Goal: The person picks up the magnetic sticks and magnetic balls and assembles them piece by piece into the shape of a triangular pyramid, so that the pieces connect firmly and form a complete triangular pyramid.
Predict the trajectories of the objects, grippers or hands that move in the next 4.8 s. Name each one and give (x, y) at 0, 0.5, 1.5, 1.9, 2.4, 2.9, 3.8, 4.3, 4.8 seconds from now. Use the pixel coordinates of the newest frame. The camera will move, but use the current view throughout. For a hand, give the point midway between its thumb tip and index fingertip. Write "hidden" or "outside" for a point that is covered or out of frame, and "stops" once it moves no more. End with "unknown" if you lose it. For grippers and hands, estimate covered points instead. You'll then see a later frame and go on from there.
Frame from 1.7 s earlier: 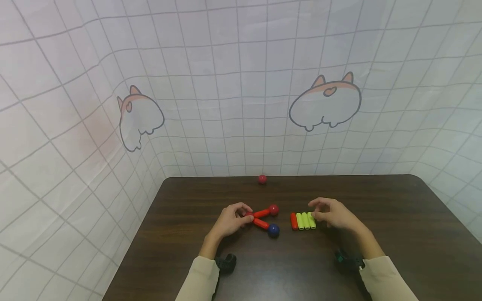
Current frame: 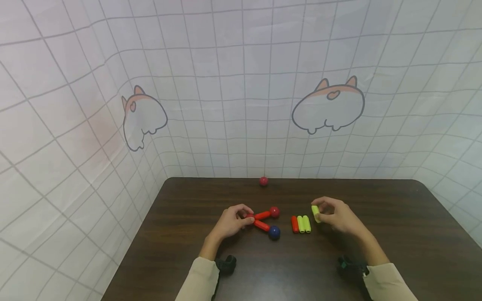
yellow magnetic stick: (316, 213) (305, 212) (278, 216) (276, 218) stops
right hand: (310, 207) (300, 208) (276, 212) (273, 213) (273, 212) (272, 212) (272, 214) stops

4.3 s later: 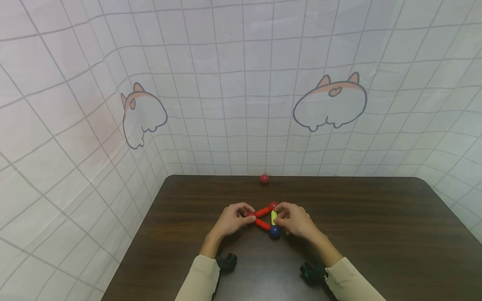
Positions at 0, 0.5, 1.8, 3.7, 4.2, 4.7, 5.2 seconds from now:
yellow magnetic stick: hidden hidden (307, 221) (294, 204) (285, 208) (280, 212) (279, 213)
right hand: (272, 214) (273, 215) (302, 208) (290, 200) (281, 204) (276, 208) (276, 210)

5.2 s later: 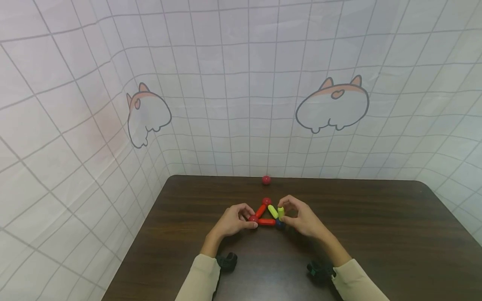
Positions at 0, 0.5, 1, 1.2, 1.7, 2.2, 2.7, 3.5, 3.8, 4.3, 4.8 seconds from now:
yellow magnetic stick: (273, 212) (273, 212) (273, 212) (273, 213) (271, 217) (270, 219) (270, 221) (270, 222) stops
yellow magnetic stick: (281, 214) (280, 214) (278, 217) (275, 220) (266, 221) (265, 222) (263, 224) stops
yellow magnetic stick: (304, 226) (304, 226) (304, 226) (304, 226) (304, 223) (309, 221) (309, 215) (297, 207) (293, 208) (290, 207) (286, 209)
left hand: (255, 217) (255, 217) (254, 214) (253, 212) (252, 209) (252, 208) (250, 207) (255, 207) (256, 211) (260, 214) (260, 213)
right hand: (277, 210) (278, 211) (281, 208) (289, 206) (299, 213) (301, 214) (304, 210) (294, 203) (290, 203) (286, 203) (283, 205)

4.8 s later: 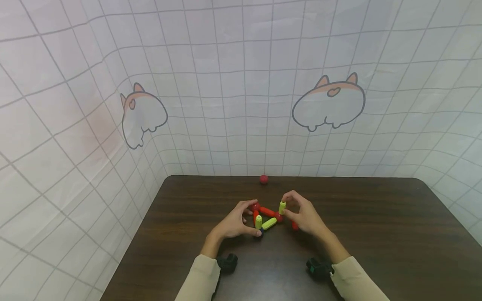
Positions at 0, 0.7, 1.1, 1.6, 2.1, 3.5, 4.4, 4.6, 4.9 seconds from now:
yellow magnetic stick: (258, 222) (257, 222) (256, 220) (254, 218) (251, 213) stops
red magnetic stick: (295, 226) (295, 226) (295, 226) (295, 226) (295, 226) (296, 214) (298, 205) (297, 204) (295, 202)
right hand: (280, 204) (278, 205) (277, 206) (278, 204) (289, 208) (293, 210) (294, 202) (293, 201) (291, 198)

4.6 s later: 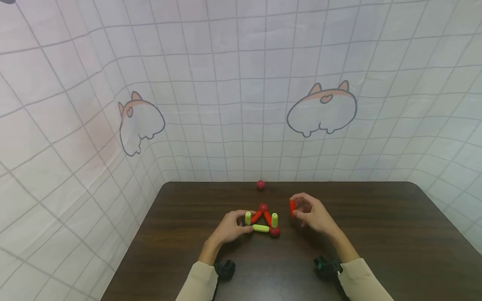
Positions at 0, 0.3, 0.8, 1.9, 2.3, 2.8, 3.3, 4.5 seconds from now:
yellow magnetic stick: (248, 218) (248, 218) (249, 219) (249, 217) (249, 214) (250, 210) (250, 209) (254, 206)
yellow magnetic stick: (275, 221) (274, 221) (275, 224) (271, 232) (268, 233) (261, 232) (261, 232) (257, 226)
red magnetic stick: (292, 208) (291, 206) (278, 204) (271, 208) (274, 210) stops
left hand: (253, 218) (254, 218) (254, 220) (253, 220) (251, 217) (248, 212) (249, 209) (254, 221)
right hand: (289, 205) (287, 203) (276, 200) (270, 204) (273, 206) (275, 207) (274, 211) (273, 212)

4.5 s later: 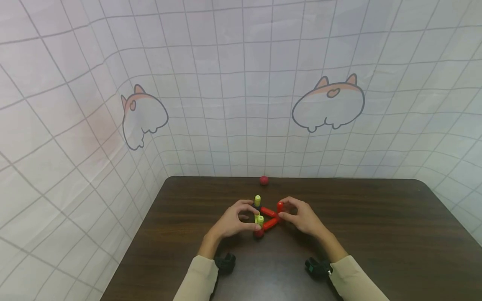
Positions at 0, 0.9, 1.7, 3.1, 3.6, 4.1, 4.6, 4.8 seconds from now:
yellow magnetic stick: (258, 201) (263, 197) (267, 197) (273, 209) stops
yellow magnetic stick: (260, 222) (258, 213) (260, 212) (259, 211) (259, 211) (262, 207) (264, 204) (264, 203)
red magnetic stick: (280, 207) (277, 211) (274, 213) (268, 222) (268, 222) (264, 220) (263, 217) (260, 216)

